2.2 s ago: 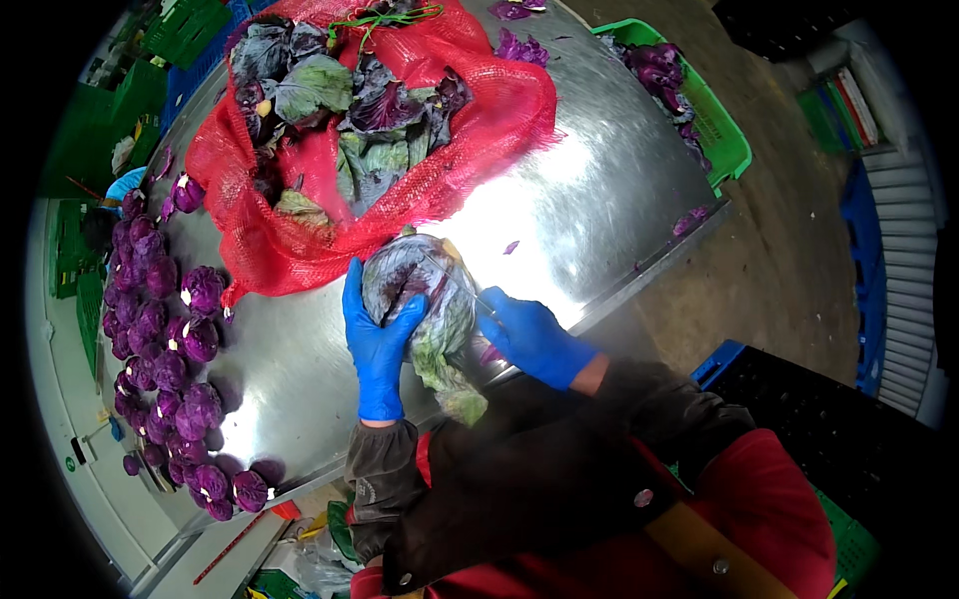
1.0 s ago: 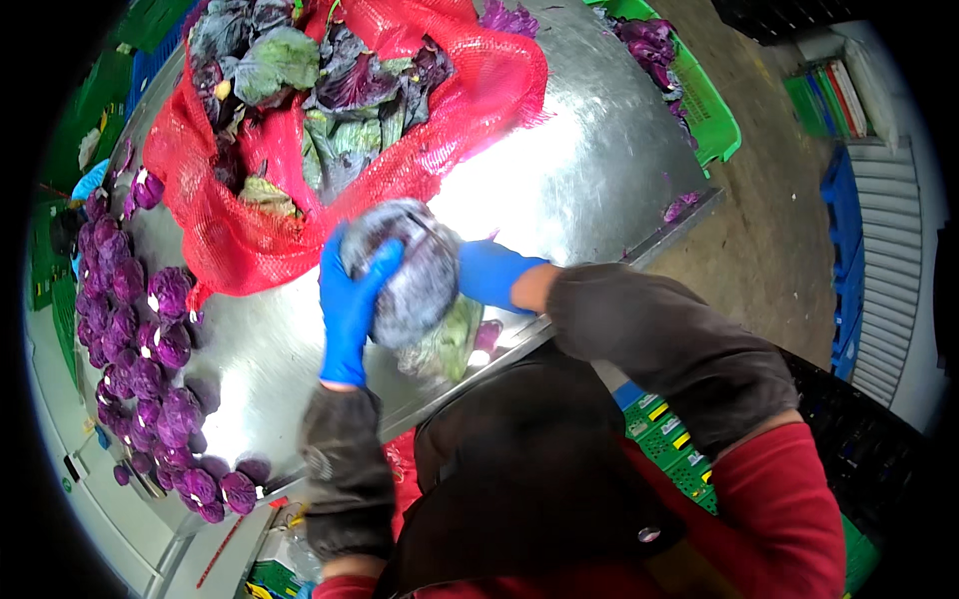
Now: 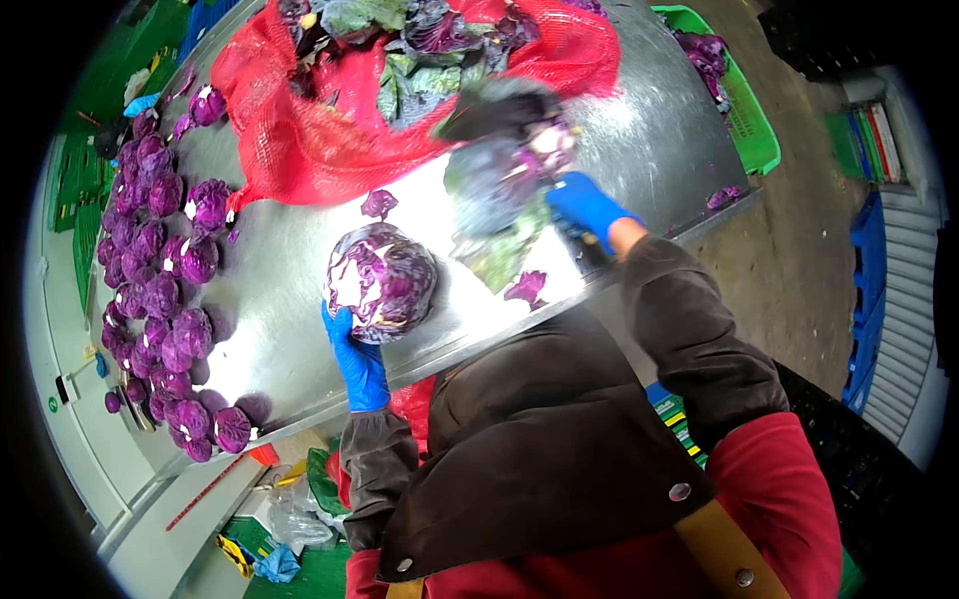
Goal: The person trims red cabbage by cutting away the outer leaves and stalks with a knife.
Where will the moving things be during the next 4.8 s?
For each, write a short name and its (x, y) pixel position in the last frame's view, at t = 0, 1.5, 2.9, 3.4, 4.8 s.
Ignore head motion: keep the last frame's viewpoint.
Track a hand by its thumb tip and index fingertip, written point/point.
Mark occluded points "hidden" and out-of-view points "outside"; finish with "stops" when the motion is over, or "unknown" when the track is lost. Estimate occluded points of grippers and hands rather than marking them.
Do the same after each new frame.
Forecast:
red cabbage: (381, 282) (442, 246) (449, 230) (438, 229) (431, 228)
knife: hidden hidden (454, 190) (438, 184) (426, 199)
bunch of grey-green outer leaves: (505, 147) (625, 82) stops
large green and purple leaf: (505, 244) (604, 182) stops
left hand: (341, 311)/(335, 285) (437, 273)/(420, 185) (454, 268)/(412, 171) (472, 237)/(393, 189) (451, 256)/(396, 182)
right hand: (546, 195)/(551, 200) (501, 194)/(522, 141) (461, 212)/(467, 160) (457, 191)/(473, 176) (436, 207)/(444, 178)

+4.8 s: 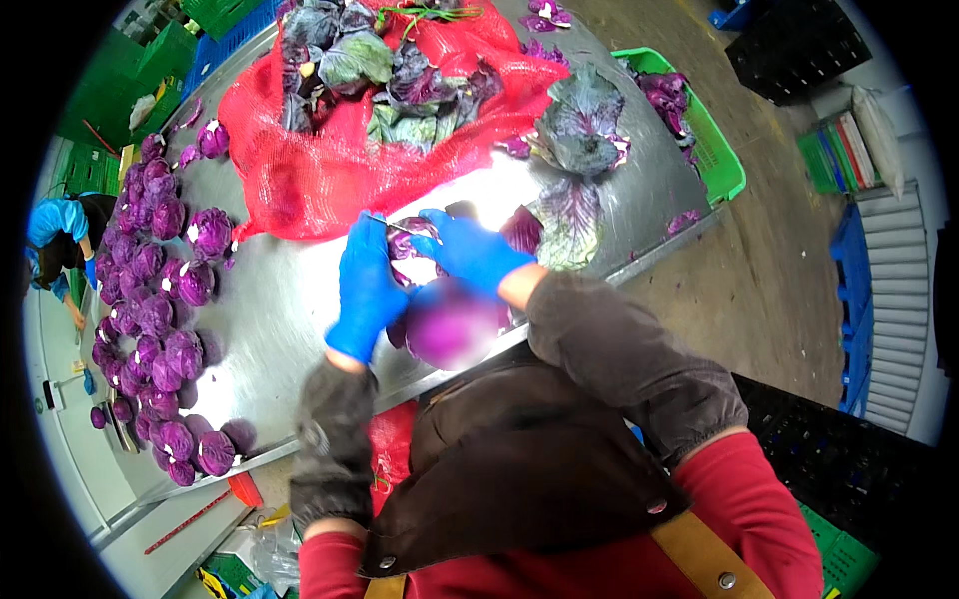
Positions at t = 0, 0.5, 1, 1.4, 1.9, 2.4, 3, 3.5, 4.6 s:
red cabbage: (415, 258) (414, 259) (412, 260) (417, 235) (408, 270) (421, 270) (418, 275) (421, 297) (424, 283)
knife: (412, 232) (417, 211) (423, 226) (421, 218) (468, 199) (399, 222) (386, 178) (393, 212) (454, 254)
pile of purple cabbage leaves: hidden hidden (435, 250) (435, 250) (435, 250) (435, 250) (435, 250) (444, 268) (525, 195)
left hand: (432, 284)/(386, 215) (450, 270)/(373, 229) (432, 296)/(375, 230) (449, 253)/(377, 213) (446, 303)/(367, 268) (437, 306)/(387, 229) (438, 323)/(389, 250) (452, 308)/(403, 263) (423, 314)/(367, 295)
right hand: (420, 239)/(429, 215) (428, 220)/(449, 212) (419, 245)/(423, 211) (433, 233)/(451, 191) (453, 225)/(483, 208) (407, 247)/(407, 211) (399, 217)/(407, 180) (407, 253)/(414, 211) (433, 285)/(436, 239)

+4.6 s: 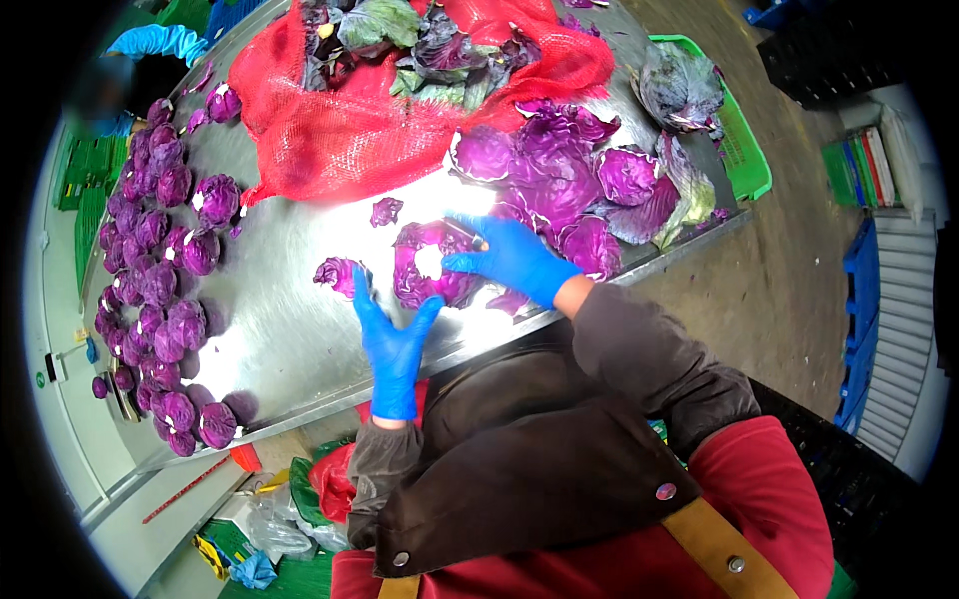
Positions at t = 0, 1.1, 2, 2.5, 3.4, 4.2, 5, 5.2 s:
red cabbage: (435, 265) (448, 285) (426, 314) (418, 275) (433, 277) (446, 297) (423, 336) (428, 337)
knife: (468, 235) hidden (440, 219) (438, 240) (415, 225) (361, 252) (436, 270) (422, 268)
pile of purple cabbage leaves: (559, 177) (559, 177) (559, 177) (559, 177) (559, 177) (559, 177) (559, 177) (529, 193)
left hand: (432, 298)/(373, 276) (465, 304)/(401, 259) (431, 313)/(389, 277) (425, 318)/(374, 283) (470, 279)/(385, 246) (480, 307)/(394, 267) (437, 327)/(386, 306) (429, 329)/(391, 297)
right hand: (444, 269)/(448, 218) (458, 236)/(458, 188) (458, 235)/(467, 229) (422, 283)/(414, 232) (436, 229)/(454, 230) (400, 262)/(379, 226) (435, 293)/(438, 224) (449, 293)/(437, 229)

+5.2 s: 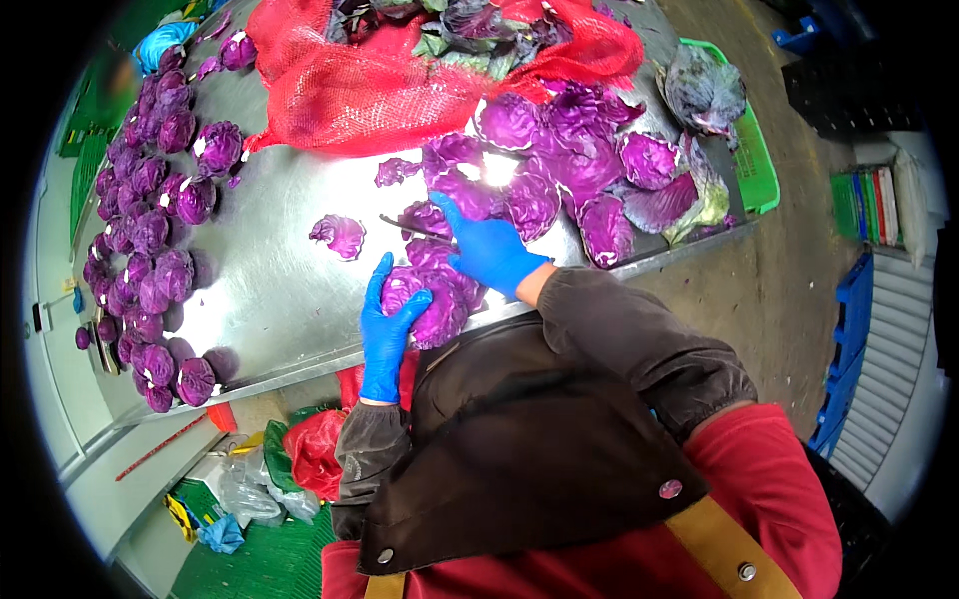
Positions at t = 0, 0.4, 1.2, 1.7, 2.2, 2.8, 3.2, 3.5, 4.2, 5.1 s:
red cabbage: (423, 305) (378, 313) (445, 308) (406, 300) (273, 281) (132, 280) (114, 237) hidden hidden hidden
knife: (424, 234) (425, 244) (427, 272) (482, 166) (465, 163) (529, 195) (570, 177) (613, 159) (685, 133) (666, 138)
red mesh sack of cabbages: (423, 57) (423, 57) (423, 57) (423, 57) (423, 57) (423, 57) (423, 57) (418, 38) (387, 96) (406, 76)
red cabbage: outside outside outside outside outside outside outside outside outside (395, 39)
pile of purple cabbage leaves: (547, 168) (575, 142) (592, 135) (592, 135) (592, 135) (592, 135) (592, 135) (623, 112) (715, 109) (717, 122)
left hand: (425, 297)/(388, 260) (326, 300)/(367, 263) (407, 268)/(429, 261) (374, 282)/(405, 258) (252, 277)/(285, 230) (123, 306)/(127, 284) (152, 135)/(160, 115) (429, 124)/(414, 86) (312, 276)/(300, 276) (344, 65)/(371, 54)
right hand: (448, 263)/(444, 195) (545, 193)/(555, 129) (471, 309)/(443, 276) (469, 209)/(469, 167) (460, 195)/(455, 191) (512, 217)/(511, 213) (513, 199)/(512, 202) (559, 160)/(553, 162) (661, 141)/(658, 143) (422, 51)/(452, 25)

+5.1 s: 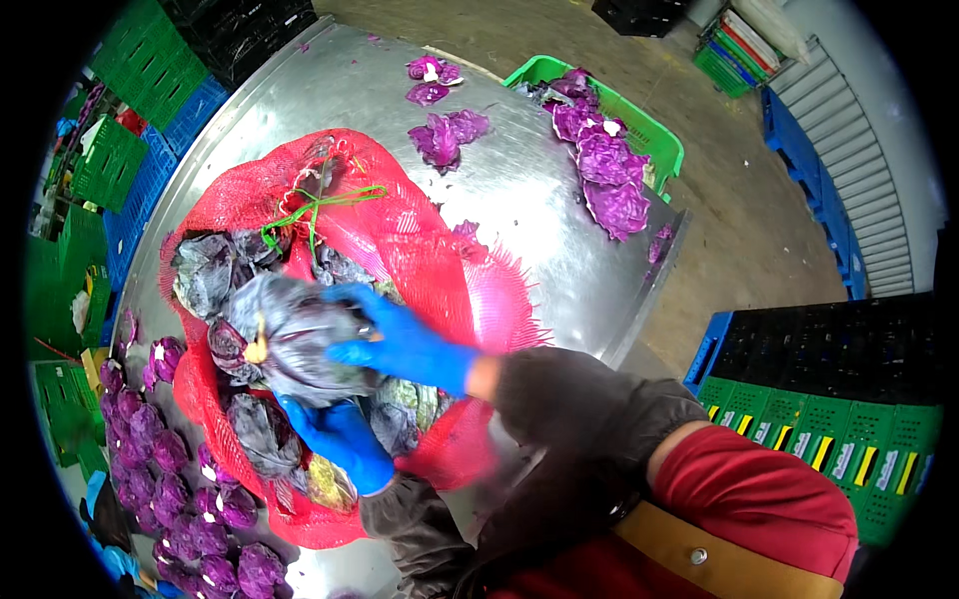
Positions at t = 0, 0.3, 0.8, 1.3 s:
knife: (579, 242) (576, 265) (577, 281) (573, 284)
red cabbage: (304, 338) (513, 307) (550, 286) (561, 281)
left hand: (288, 394)/(293, 352) (481, 345)/(429, 302) (571, 305)/(505, 280) (583, 300)/(514, 282)
right hand: (339, 349)/(338, 290) (560, 274)/(536, 283) (590, 292)/(587, 285) (584, 294)/(586, 292)

